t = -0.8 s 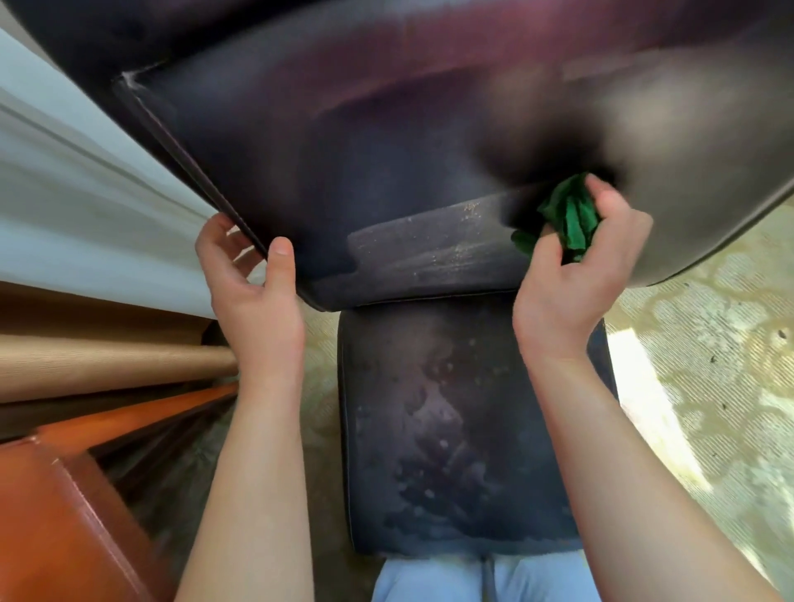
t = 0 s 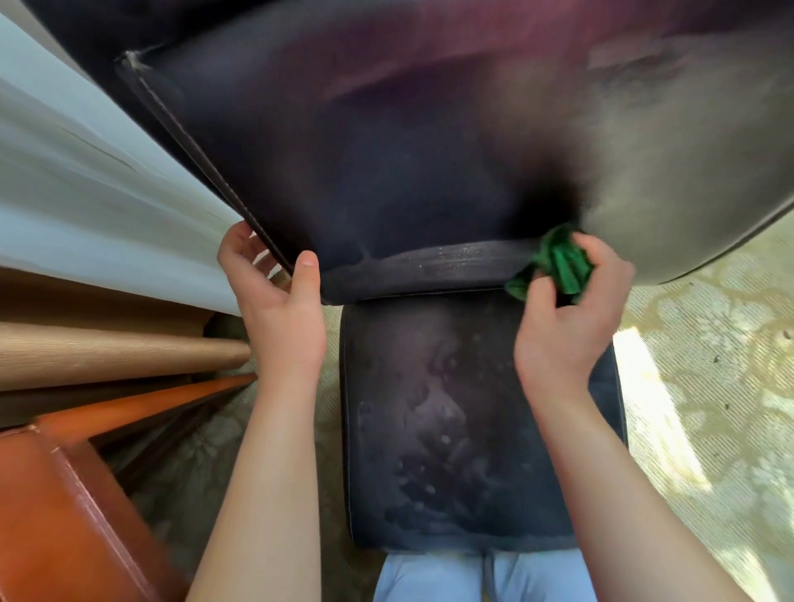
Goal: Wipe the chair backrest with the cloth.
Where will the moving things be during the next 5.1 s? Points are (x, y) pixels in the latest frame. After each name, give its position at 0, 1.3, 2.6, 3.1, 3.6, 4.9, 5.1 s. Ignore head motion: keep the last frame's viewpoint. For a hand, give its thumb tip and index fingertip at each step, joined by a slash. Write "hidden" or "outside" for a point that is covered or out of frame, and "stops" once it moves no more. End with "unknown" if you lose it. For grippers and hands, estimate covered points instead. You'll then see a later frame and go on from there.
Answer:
green cloth: (557, 263) (342, 277) (372, 288) (431, 278) (653, 271) (763, 87) (644, 136)
left hand: (305, 249)/(251, 219) (281, 263)/(263, 232) (332, 289)/(294, 271) (330, 288)/(294, 267) (367, 266)/(266, 219) (406, 206)/(322, 82) (424, 226)/(349, 98)
right hand: (541, 282)/(563, 239) (358, 295)/(332, 252) (379, 302)/(375, 271) (428, 293)/(438, 262) (639, 286)/(668, 246) (741, 121)/outside (634, 150)/(660, 74)

